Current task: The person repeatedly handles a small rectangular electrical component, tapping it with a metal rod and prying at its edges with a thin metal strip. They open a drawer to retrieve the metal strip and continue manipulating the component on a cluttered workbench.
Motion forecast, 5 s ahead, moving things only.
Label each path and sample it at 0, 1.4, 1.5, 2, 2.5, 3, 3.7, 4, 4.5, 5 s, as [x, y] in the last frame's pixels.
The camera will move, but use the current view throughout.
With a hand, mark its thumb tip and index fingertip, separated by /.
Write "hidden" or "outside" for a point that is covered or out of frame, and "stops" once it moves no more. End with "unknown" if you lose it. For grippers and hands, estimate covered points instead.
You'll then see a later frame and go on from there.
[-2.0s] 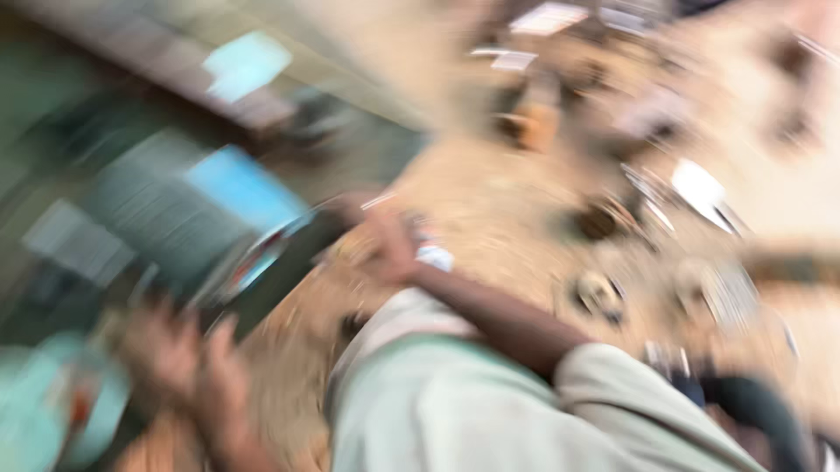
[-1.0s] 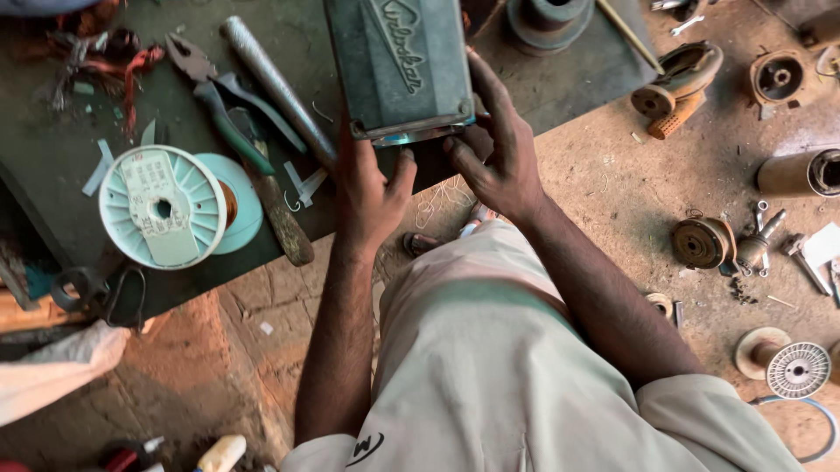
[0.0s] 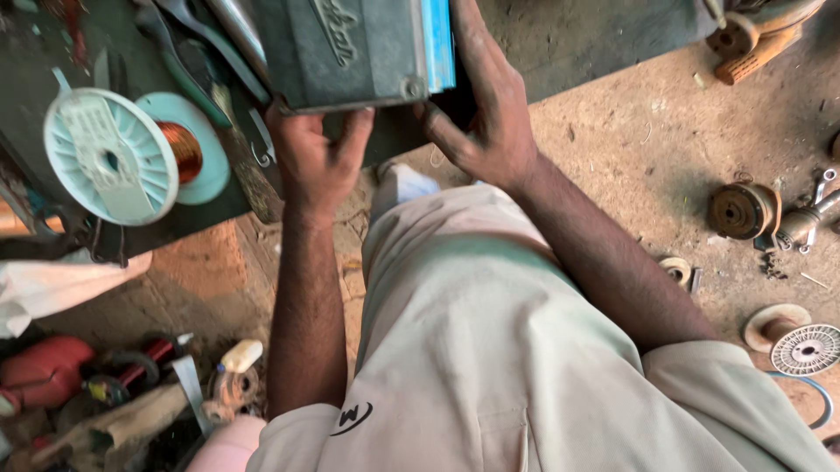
blue motor housing with grey Kirloskar cover: [354, 47] [329, 38] [332, 39] [327, 53] [332, 52] [343, 57] [352, 51] [364, 51] [384, 54] [397, 62]
left hand: [364, 106]/[350, 88] [373, 83]/[338, 49] [368, 82]/[334, 49] [350, 102]/[338, 65] [351, 102]/[344, 80] [365, 89]/[327, 50] [380, 98]/[334, 48] [385, 103]/[316, 34] [392, 100]/[319, 41] [386, 96]/[326, 45]
right hand: [434, 108]/outside [401, 72]/outside [414, 73]/outside [404, 101]/[441, 3] [411, 97]/[436, 18] [403, 95]/[445, 10] [373, 82]/[444, 3] [394, 82]/[420, 29] [412, 79]/[428, 27] [413, 84]/[420, 54]

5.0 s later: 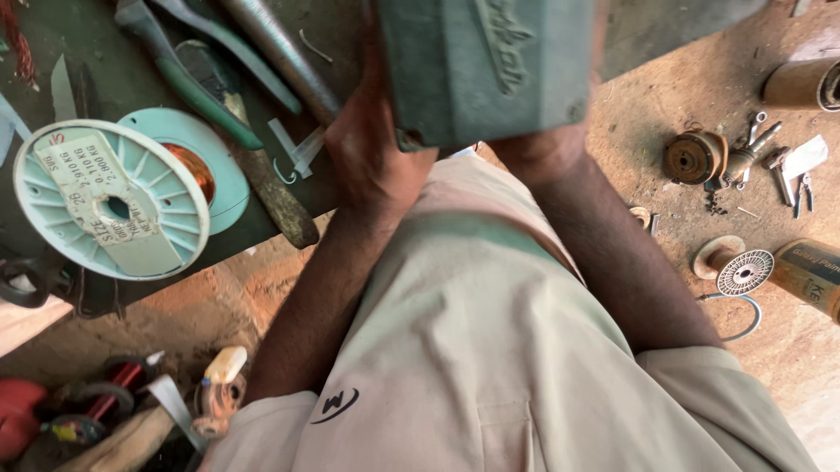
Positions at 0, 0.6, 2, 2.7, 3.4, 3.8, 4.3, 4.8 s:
blue motor housing with grey Kirloskar cover: [486, 66] [476, 55] [425, 79] [428, 87] [421, 93] [408, 88] [403, 88] [403, 81]
left hand: [441, 97]/[391, 48] [443, 84]/[379, 40] [406, 89]/[380, 67] [413, 80]/[380, 60] [377, 146]/[338, 120] [370, 121]/[404, 101] [353, 121]/[389, 101] [368, 123]/[390, 87]
right hand: [463, 80]/[477, 47] [501, 84]/outside [463, 102]/[516, 59] [452, 76]/[502, 54] [489, 114]/[578, 58] [470, 103]/[504, 70] [467, 101]/[504, 74] [481, 98]/[526, 57]

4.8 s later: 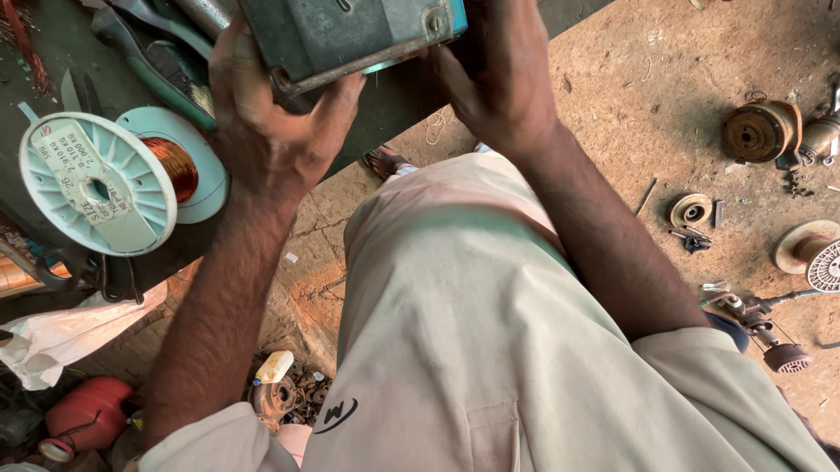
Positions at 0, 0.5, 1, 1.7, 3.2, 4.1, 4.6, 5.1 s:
blue motor housing with grey Kirloskar cover: [352, 34] [354, 31] [362, 31] outside [364, 24] [368, 20] [347, 7] outside
left hand: [333, 89]/[338, 41] [325, 119]/[322, 108] [349, 88]/[351, 83] [353, 63]/[342, 56] [364, 55]/[294, 13] [360, 56]/[325, 12] [332, 94]/[269, 62] [349, 68]/[275, 23]
right hand: [437, 45]/outside [413, 89]/[412, 59] [388, 81]/[400, 56] [395, 72]/[402, 51] [423, 32]/outside [429, 31]/outside [446, 63]/outside [407, 53]/outside

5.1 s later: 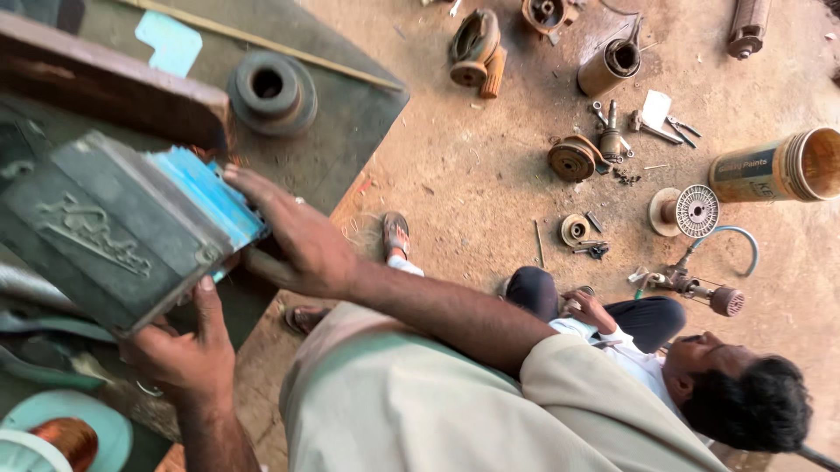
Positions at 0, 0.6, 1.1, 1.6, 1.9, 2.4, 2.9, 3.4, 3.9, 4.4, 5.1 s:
blue motor housing with grey Kirloskar cover: [131, 229] [128, 222] [130, 217] [144, 213] [146, 208] [152, 211] [154, 207] [149, 207] stops
left hand: [211, 283]/[136, 282] [195, 266]/[165, 264] [194, 263]/[166, 258] [203, 260]/[159, 249] [203, 258]/[158, 243] [209, 252]/[166, 247] [211, 255]/[173, 245] [208, 255]/[171, 242] [228, 270]/[147, 241] [225, 259]/[167, 238] [223, 254]/[149, 230]
right hand: [246, 257]/[234, 176] [236, 252]/[232, 171] [241, 252]/[231, 171] [251, 239]/[229, 159] [256, 234]/[227, 157] [260, 236]/[227, 154] [265, 233]/[230, 155] [264, 228]/[233, 156] [275, 245]/[242, 157] [269, 236]/[239, 154] [262, 226]/[232, 152]

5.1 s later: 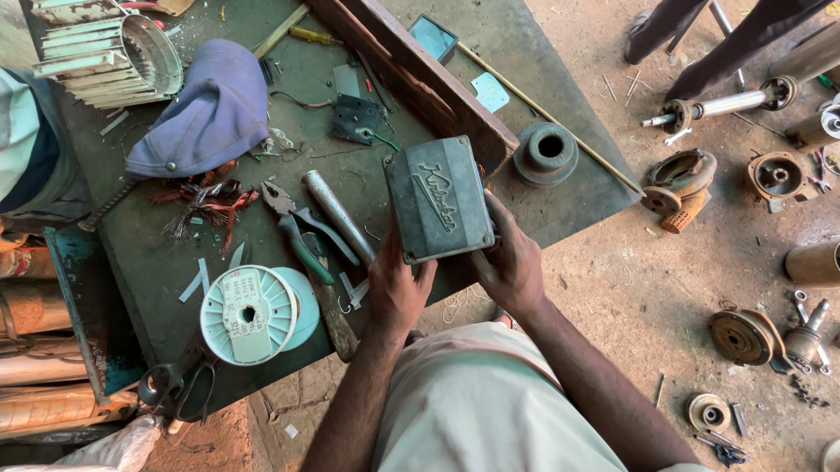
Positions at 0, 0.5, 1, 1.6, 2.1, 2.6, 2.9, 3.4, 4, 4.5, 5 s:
blue motor housing with grey Kirloskar cover: [440, 199] [438, 199] [441, 202] [445, 219] [445, 219] [431, 243] [432, 243] [423, 218] [433, 215] stops
left hand: [433, 251]/[406, 213] [436, 255]/[406, 216] [427, 250]/[412, 225] [424, 234]/[381, 201] [399, 283]/[349, 242] [390, 290]/[343, 248] [388, 290]/[344, 247] [412, 282]/[375, 234] [413, 244]/[400, 209] [402, 206]/[390, 183] [363, 260]/[364, 222]
right hand: [473, 247]/[489, 189] [469, 248]/[488, 190] [472, 245]/[490, 193] [462, 229]/[436, 183] [437, 195]/[381, 204] [481, 267]/[414, 172] [440, 278]/[438, 141] [388, 228]/[464, 148] [494, 180]/[482, 189] [490, 266]/[466, 227] [504, 273]/[476, 240]

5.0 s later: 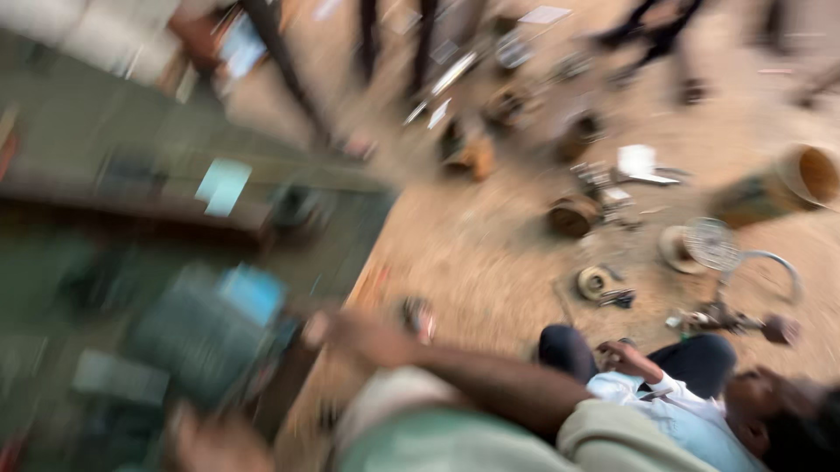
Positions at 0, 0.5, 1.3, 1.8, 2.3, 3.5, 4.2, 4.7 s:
blue motor housing with grey Kirloskar cover: [207, 334] [206, 333] [282, 331] [292, 330] [294, 336] [295, 348] [295, 343] [282, 348]
left hand: [187, 409]/[173, 371] [266, 419]/[196, 379] [282, 357]/[229, 349] [289, 346]/[253, 345] [302, 330]/[271, 335] [294, 361]/[263, 365] [278, 366]/[249, 364] [270, 368]/[235, 364]
right hand: [318, 321]/[289, 309] [330, 322]/[308, 291] [313, 317]/[300, 300] [307, 315]/[305, 307] [311, 305]/[318, 306] [301, 335]/[299, 332] [308, 348]/[301, 320] [317, 336]/[302, 326]

